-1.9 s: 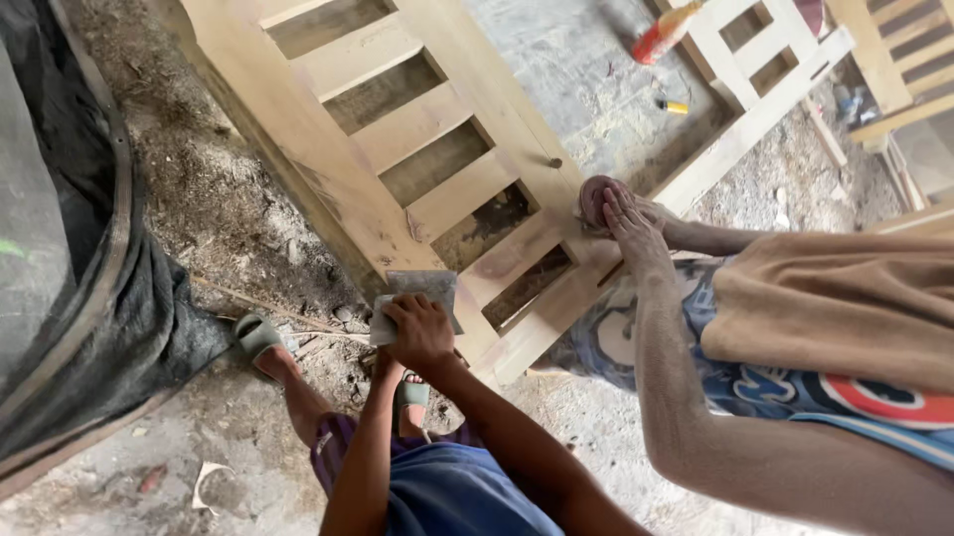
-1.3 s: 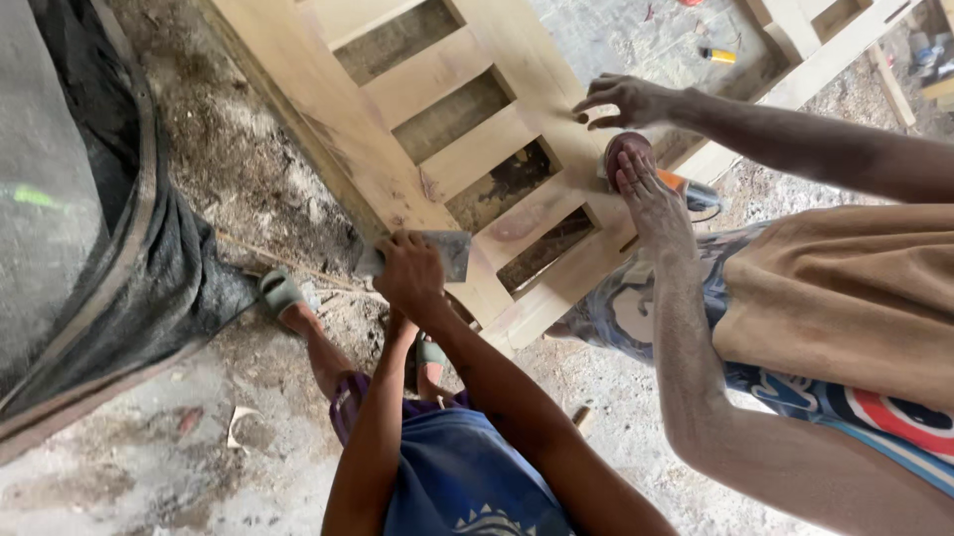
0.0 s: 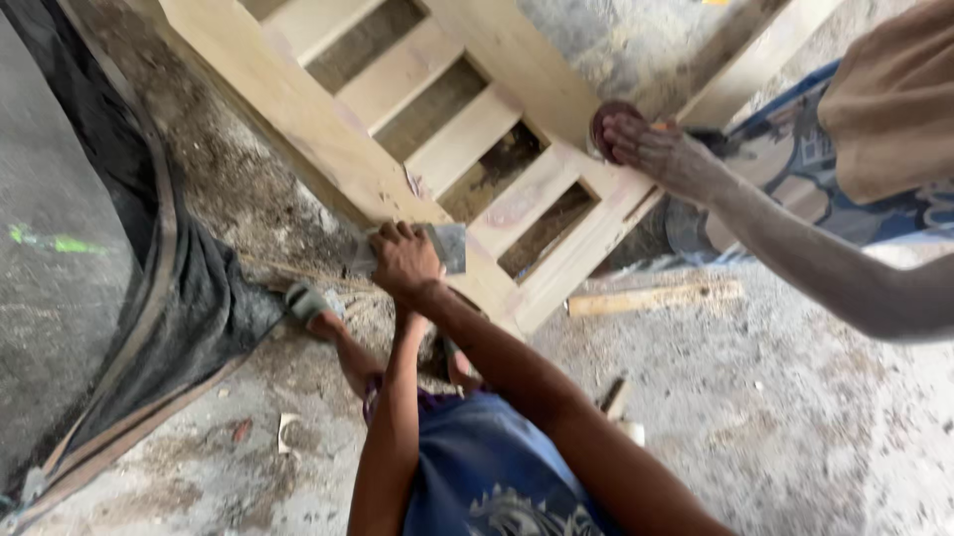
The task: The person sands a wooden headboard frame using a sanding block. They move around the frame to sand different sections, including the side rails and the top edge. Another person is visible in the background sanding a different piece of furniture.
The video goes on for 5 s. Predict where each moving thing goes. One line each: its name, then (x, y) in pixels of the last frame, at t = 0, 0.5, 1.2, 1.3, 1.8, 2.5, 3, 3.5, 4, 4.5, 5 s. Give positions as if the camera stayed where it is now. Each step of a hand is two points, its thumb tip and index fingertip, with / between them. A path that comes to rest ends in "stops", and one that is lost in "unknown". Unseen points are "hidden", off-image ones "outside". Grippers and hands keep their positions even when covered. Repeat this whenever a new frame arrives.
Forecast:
gray metal putty scraper: (440, 247) (444, 241) (426, 246) (401, 249) (411, 246) (420, 259) (418, 251) (423, 241) (425, 244) stops
rectangular metal putty scraper: (371, 255) (406, 259) (465, 268) (426, 254) (437, 247) (438, 258) (448, 256) (433, 263) (446, 278) (437, 251) (441, 270)
left hand: (434, 275)/(413, 256) (432, 272)/(424, 274) (433, 272)/(431, 271) (438, 283)/(437, 284) (395, 261)/(390, 263) (443, 284)/(439, 282) (436, 283)/(433, 276) (430, 273)/(429, 275) (437, 272)/(431, 274) (436, 276)/(433, 278) (443, 265)/(432, 256)
right hand: (379, 269)/(375, 247) (411, 266)/(407, 251) (446, 281)/(442, 256) (420, 267)/(428, 245) (443, 271)/(442, 239) (428, 277)/(433, 243) (425, 280)/(428, 244) (416, 283)/(428, 254) (421, 287)/(425, 256) (410, 280)/(416, 241) (410, 292)/(421, 256)

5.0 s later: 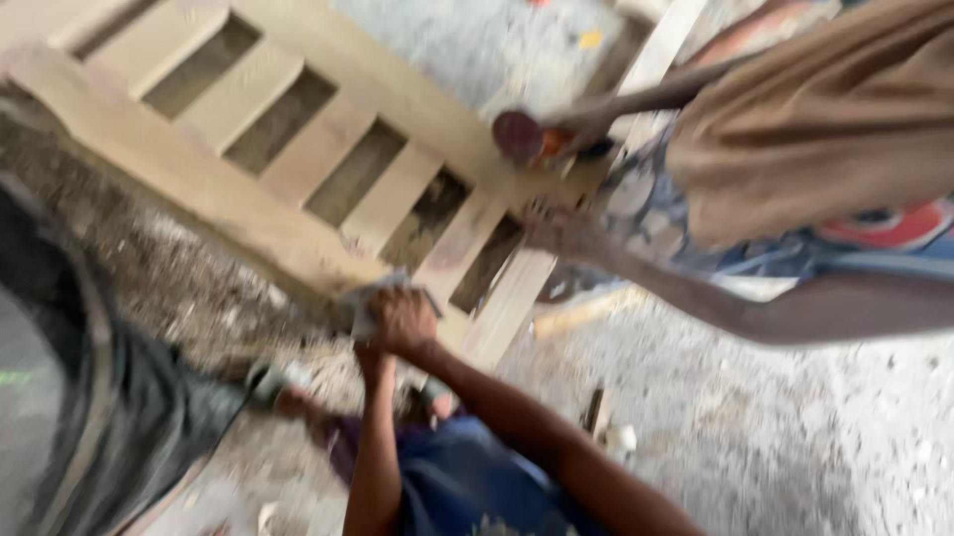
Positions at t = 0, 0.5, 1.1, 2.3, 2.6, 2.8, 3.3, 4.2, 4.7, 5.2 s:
gray metal putty scraper: (373, 296) (370, 292) (357, 282) (367, 280) (369, 290) stops
rectangular metal putty scraper: (394, 313) (394, 316) (387, 308) (386, 304) (377, 306) (386, 312) (381, 298) (381, 309) (383, 323) (374, 312)
left hand: (396, 308)/(384, 301) (373, 315)/(366, 299) (368, 306)/(362, 300) (373, 306)/(364, 290) (389, 329)/(375, 316) (378, 318)/(369, 305) (386, 324)/(378, 316) (386, 326)/(369, 312) (365, 319)/(366, 301) (374, 327)/(365, 314)
right hand: (366, 341)/(371, 303) (382, 342)/(371, 312) (356, 326)/(363, 298) (366, 327)/(359, 297) (356, 325)/(352, 301) (371, 338)/(363, 306) (364, 324)/(357, 288) (358, 330)/(359, 305) (369, 348)/(358, 311) (354, 333)/(351, 304)

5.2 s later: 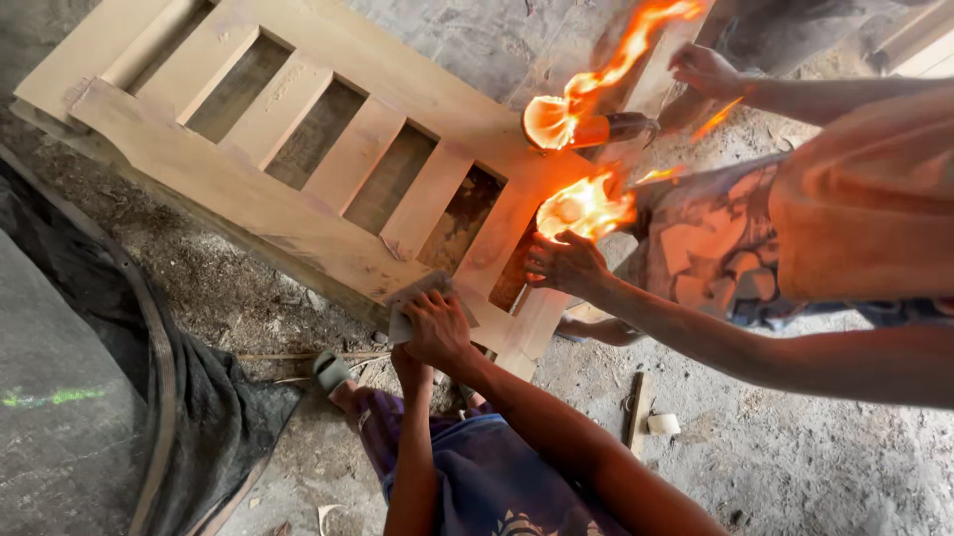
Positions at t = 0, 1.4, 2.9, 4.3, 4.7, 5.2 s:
gray metal putty scraper: (419, 292) (343, 292) (334, 256) (250, 272) (277, 347) (254, 290)
rectangular metal putty scraper: (426, 316) (346, 256) (306, 278) (353, 337) (464, 316) (451, 396)
left hand: (424, 329)/(414, 318) (330, 289)/(337, 297) (321, 284)/(325, 293) (221, 300)/(236, 286) (244, 324)/(255, 333) (227, 262)/(232, 267)
right hand: (409, 337)/(405, 309) (354, 235)/(345, 218) (282, 287)/(291, 261) (345, 345)/(345, 323) (463, 304)/(469, 304) (445, 372)/(460, 368)

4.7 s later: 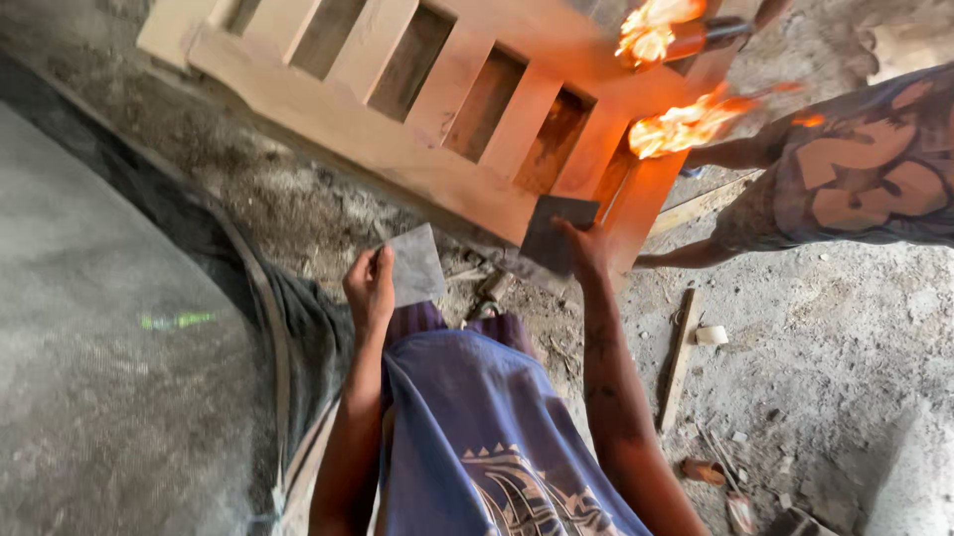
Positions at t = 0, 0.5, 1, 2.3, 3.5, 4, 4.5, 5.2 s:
gray metal putty scraper: (413, 265) (375, 217) (372, 108) (372, 146) (386, 157) (397, 168) (398, 170) (407, 164)
rectangular metal putty scraper: (558, 234) (545, 305) (480, 284) (401, 237) (390, 154) (385, 165) (373, 139) (374, 131)
left hand: (387, 246)/(391, 254) (352, 193)/(353, 197) (377, 129)/(386, 117) (376, 172)/(378, 197) (375, 184)/(378, 195) (372, 190)/(369, 198) (374, 198)/(380, 200) (375, 199)/(382, 200)
right hand: (558, 223)/(561, 223) (540, 284)/(551, 281) (483, 269)/(486, 273) (409, 220)/(415, 221) (373, 162)/(372, 126) (364, 171)/(364, 134) (366, 150)/(360, 123) (357, 144)/(352, 117)

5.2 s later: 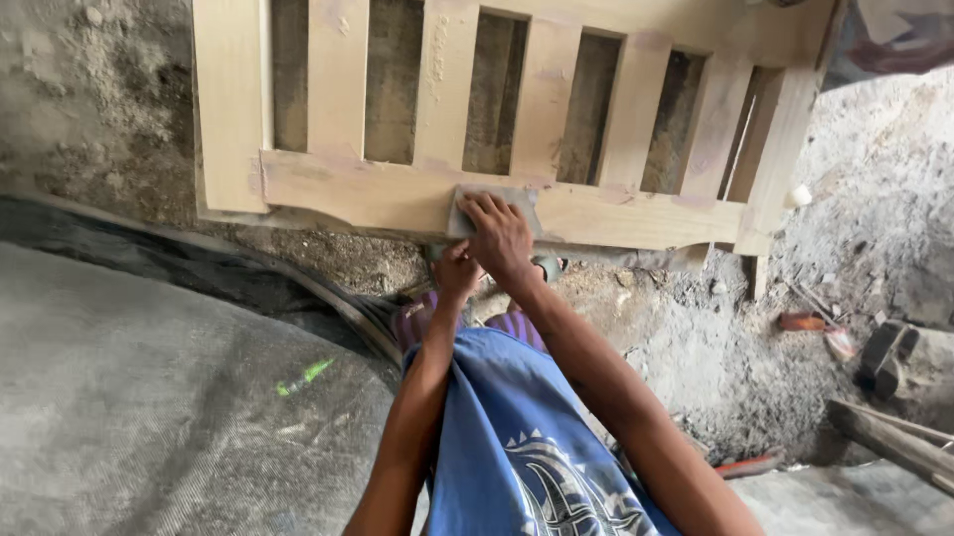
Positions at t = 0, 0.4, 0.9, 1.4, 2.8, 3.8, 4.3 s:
rectangular metal putty scraper: (490, 214) (504, 251) (509, 267) (495, 238) (502, 244) (499, 228) (508, 259)
right hand: (478, 234)/(464, 209) (486, 273)/(477, 245) (488, 272)/(478, 248) (476, 246)/(468, 227) (477, 254)/(474, 226) (477, 236)/(473, 210) (493, 266)/(479, 243)

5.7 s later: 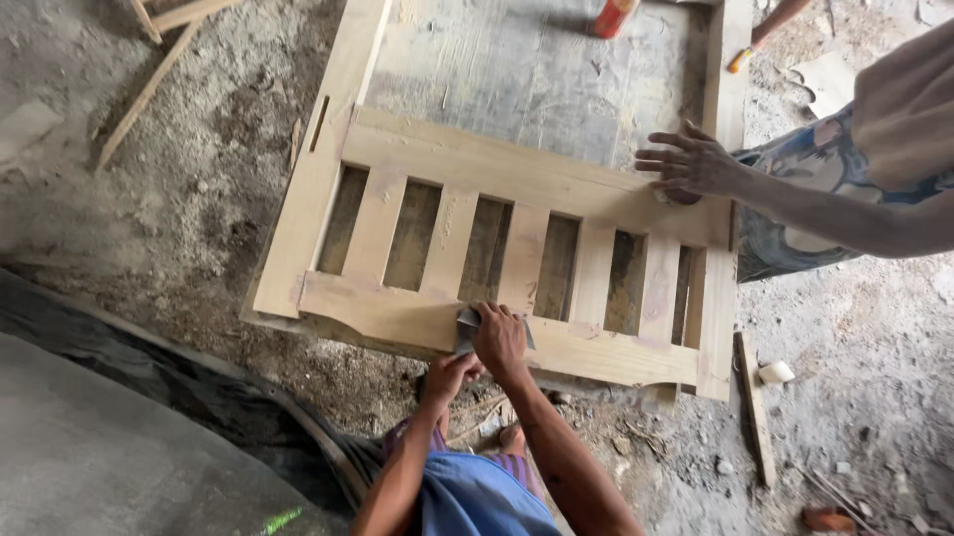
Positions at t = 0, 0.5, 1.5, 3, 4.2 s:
gray metal putty scraper: (471, 329) (427, 328) (550, 396) hidden (515, 362)
rectangular metal putty scraper: (498, 329) (576, 360) (600, 344) (684, 395) (604, 400)
left hand: (473, 350)/(482, 360) (418, 340)/(415, 338) (540, 396)/(544, 381) (546, 387)/(546, 390) (513, 352)/(504, 345)
right hand: (485, 325)/(476, 307) (580, 345)/(580, 335) (606, 316)/(605, 314) (697, 385)/(688, 367) (618, 400)/(617, 397)

